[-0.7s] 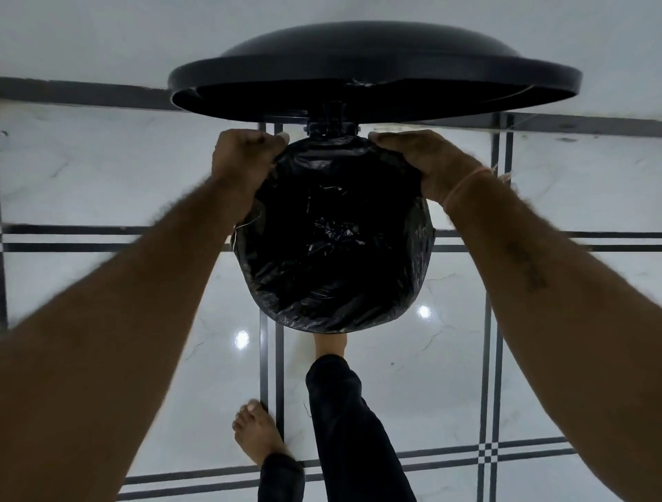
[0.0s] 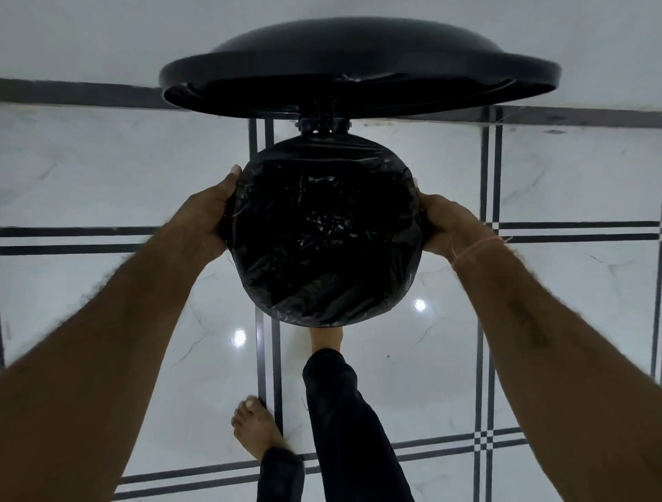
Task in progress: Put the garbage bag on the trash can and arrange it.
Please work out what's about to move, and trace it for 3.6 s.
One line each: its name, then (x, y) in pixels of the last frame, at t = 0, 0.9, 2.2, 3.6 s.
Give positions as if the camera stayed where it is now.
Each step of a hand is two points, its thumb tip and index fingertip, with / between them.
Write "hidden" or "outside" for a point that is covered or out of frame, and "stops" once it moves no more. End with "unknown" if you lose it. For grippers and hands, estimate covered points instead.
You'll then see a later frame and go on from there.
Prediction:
black pedal trash can with lid: (328, 204) (328, 204) (326, 202) (329, 244)
left hand: (245, 168)/(262, 184) (232, 260)/(256, 259) (234, 265)/(257, 266) (306, 295)/(235, 254)
right hand: (408, 180)/(395, 199) (419, 255)/(394, 258) (425, 239)/(400, 241) (369, 282)/(419, 250)

